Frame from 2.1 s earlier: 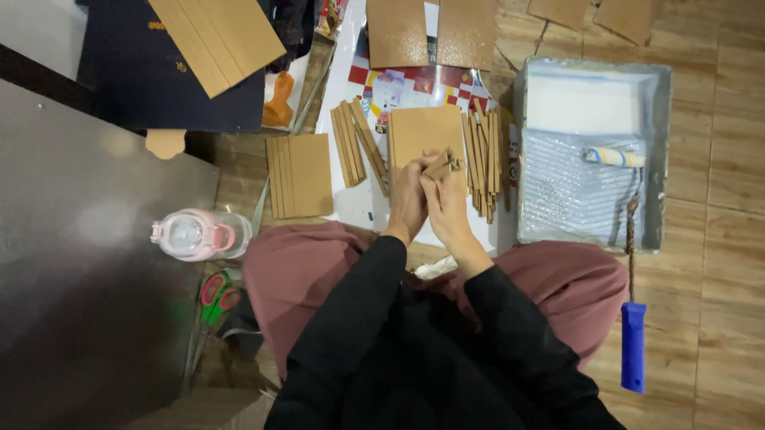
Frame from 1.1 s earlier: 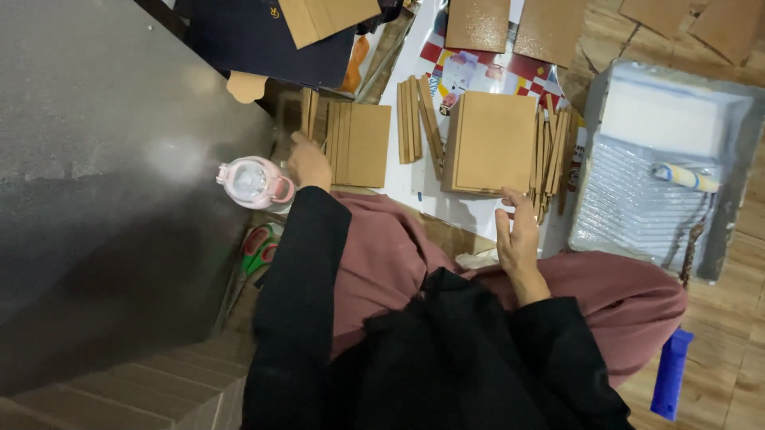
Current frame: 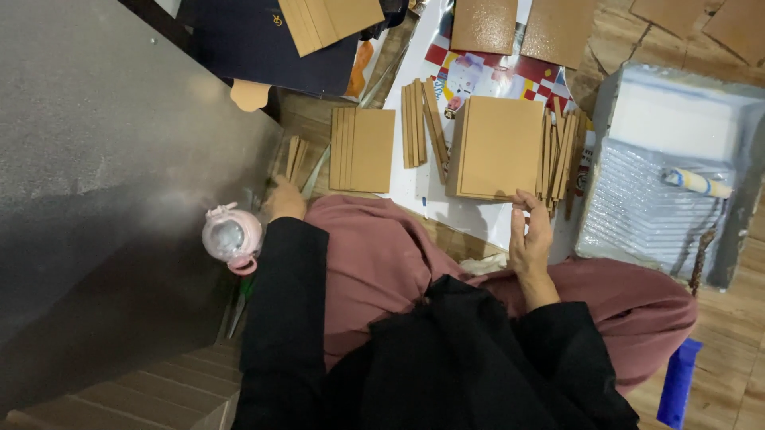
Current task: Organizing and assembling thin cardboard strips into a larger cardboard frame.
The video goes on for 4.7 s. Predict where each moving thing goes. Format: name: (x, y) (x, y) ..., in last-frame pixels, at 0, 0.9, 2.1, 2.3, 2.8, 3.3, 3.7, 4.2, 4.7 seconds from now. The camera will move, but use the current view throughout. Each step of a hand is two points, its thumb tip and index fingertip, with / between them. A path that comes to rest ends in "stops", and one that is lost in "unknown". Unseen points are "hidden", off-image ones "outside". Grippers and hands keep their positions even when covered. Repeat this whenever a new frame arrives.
bundle of thin cardboard strips: (290, 167) (303, 141) stops
bundle of thin cardboard strips: (422, 124) (422, 124) (424, 114) (424, 111) (431, 120) (426, 162) (441, 201) (425, 218) (420, 216)
thin cardboard strip: hidden hidden hidden hidden hidden hidden (456, 187) (484, 214) (488, 148)
left hand: (289, 197)/(282, 187) (343, 165)/(322, 147) (448, 124)/(412, 102) (432, 121)/(412, 97) (418, 118)/(422, 119) (439, 155)/(441, 156) (456, 196)/(449, 186) (431, 201)/(438, 193) (432, 204)/(435, 192)
right hand: (520, 209)/(520, 192) (530, 199)/(532, 183) (558, 185)/(567, 167) (552, 176)/(559, 159) (547, 170)/(547, 156) (524, 195)/(522, 180) (471, 219)/(472, 219) (485, 222)/(475, 210) (501, 177)/(501, 169)

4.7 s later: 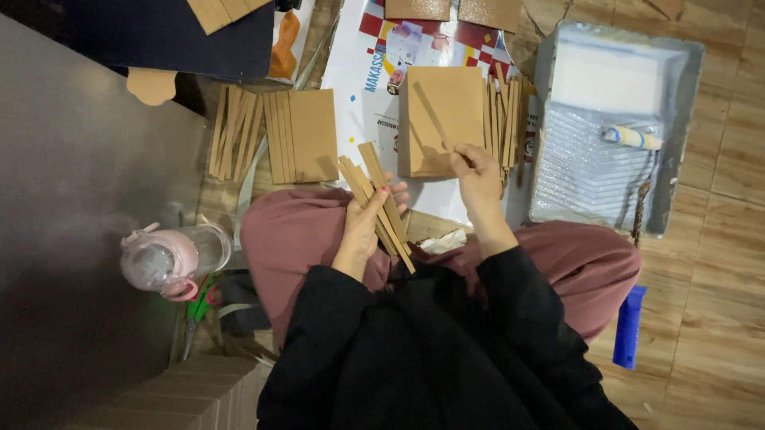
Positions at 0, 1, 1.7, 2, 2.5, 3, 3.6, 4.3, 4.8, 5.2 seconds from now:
thin cardboard strip: (436, 124) (413, 119) stops
thin cardboard strip: hidden hidden hidden hidden hidden (410, 199) (452, 170) (424, 120) stops
left hand: (386, 188)/(388, 175) (392, 185)/(391, 174) (392, 185)/(397, 174) (394, 187)/(397, 174) (400, 190)/(399, 175) (400, 187)/(394, 180) (398, 190)/(395, 181) (399, 188)/(396, 181) (401, 190)/(395, 178) (408, 193)/(402, 182)
right hand: (453, 153)/(453, 145) (406, 193)/(409, 193) (401, 211)/(406, 207) (404, 212)/(407, 209) (403, 216)/(404, 214) (423, 209)/(424, 205) (455, 179)/(456, 178) (436, 142)/(438, 135) (411, 212)/(414, 205) (407, 214)/(412, 204)

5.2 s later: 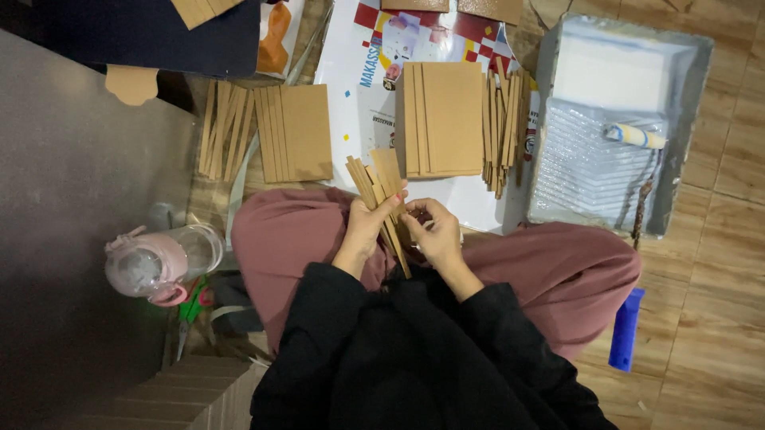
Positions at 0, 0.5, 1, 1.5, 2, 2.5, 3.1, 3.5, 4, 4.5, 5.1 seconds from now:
thin cardboard strip: hidden (413, 191) (436, 169) (458, 141) (442, 117) (426, 120) stops
thin cardboard strip: hidden hidden hidden hidden hidden hidden hidden (405, 198) (446, 189) (450, 178) (448, 118)
right hand: (403, 217)/(408, 207) (413, 210)/(413, 208) (442, 193)/(428, 186) (459, 138)/(462, 134) (446, 134)/(450, 121) (458, 147)/(455, 148) (404, 222)/(410, 216) (417, 219)/(415, 218) (450, 204)/(435, 201) (449, 199)/(439, 195) (457, 139)/(459, 132)

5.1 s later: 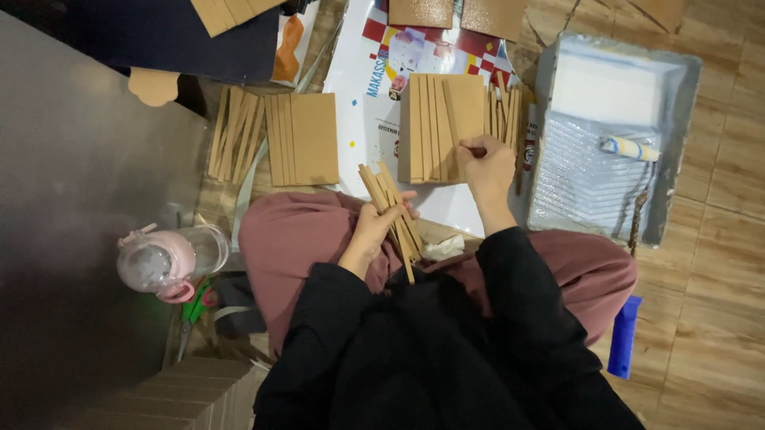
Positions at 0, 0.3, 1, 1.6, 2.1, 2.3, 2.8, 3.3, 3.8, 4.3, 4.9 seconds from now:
thin cardboard strip: (453, 127) (439, 126) stops
thin cardboard strip: hidden hidden (405, 199) (421, 201) (450, 165) (458, 128) (445, 127) stops
thin cardboard strip: hidden hidden hidden hidden hidden hidden hidden (411, 235) (411, 233) (453, 182) (455, 127)
left hand: (410, 205)/(413, 197) (408, 205)/(412, 192) (411, 202)/(406, 197) (403, 198)/(401, 190) (400, 205)/(402, 190) (404, 207)/(404, 194) (412, 207)/(410, 196) (407, 204)/(404, 196) (402, 201)/(398, 193) (386, 196)/(391, 185) (407, 201)/(402, 192)
right hand: (461, 147)/(463, 140) (448, 146)/(451, 141) (419, 226)/(423, 222) (426, 228)/(423, 224) (447, 184)/(450, 178) (462, 153)/(466, 141) (451, 152)/(455, 143) (462, 173)/(460, 177) (405, 235)/(412, 232) (453, 179)/(456, 177) (462, 129)/(463, 121)

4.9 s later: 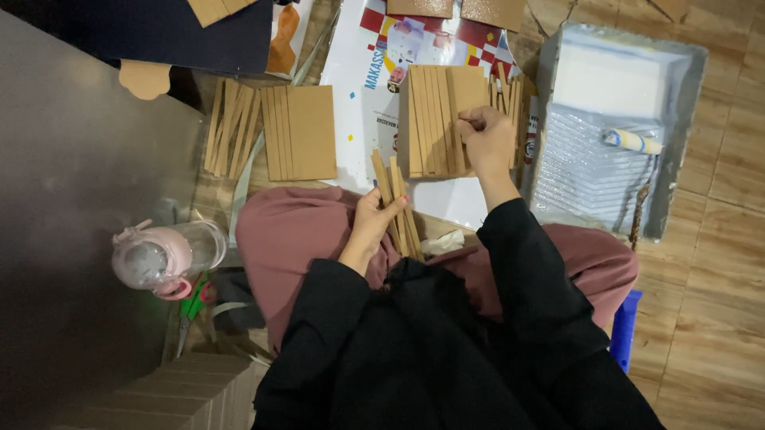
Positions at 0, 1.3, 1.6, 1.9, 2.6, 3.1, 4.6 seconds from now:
bundle of thin cardboard strips: (394, 207) (389, 206) (384, 209) (381, 208) stops
thin cardboard strip: hidden (414, 209) (415, 210) (416, 209) (448, 175) (465, 123) (528, 132)
right hand: (462, 123)/(464, 114) (414, 227)/(415, 226) (417, 221)/(412, 219) (417, 225)/(417, 217) (448, 181)/(453, 178) (466, 133)/(469, 127) (544, 137)/(544, 127)

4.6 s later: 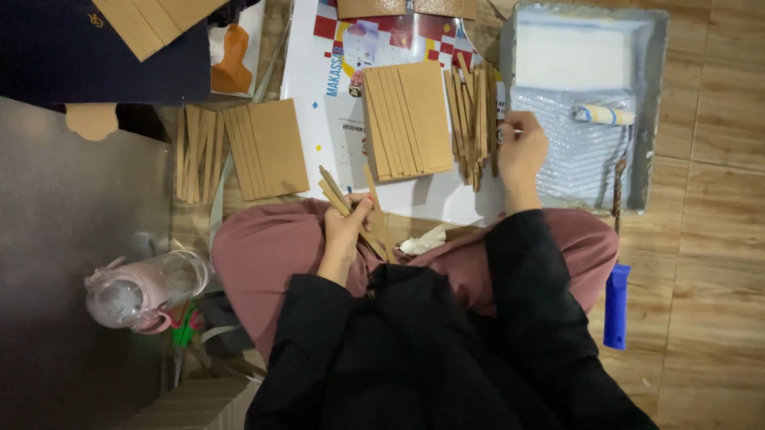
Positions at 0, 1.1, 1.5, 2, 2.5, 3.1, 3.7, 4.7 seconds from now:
thin cardboard strip: hidden (477, 125) (474, 129) (421, 121) stops
right hand: (510, 128)/(509, 118) (477, 149)/(481, 148) (474, 138)/(480, 125) (436, 153)/(437, 146) (431, 154)/(433, 146) (436, 152)/(429, 140) (442, 161)/(435, 145) (387, 226)/(385, 223)

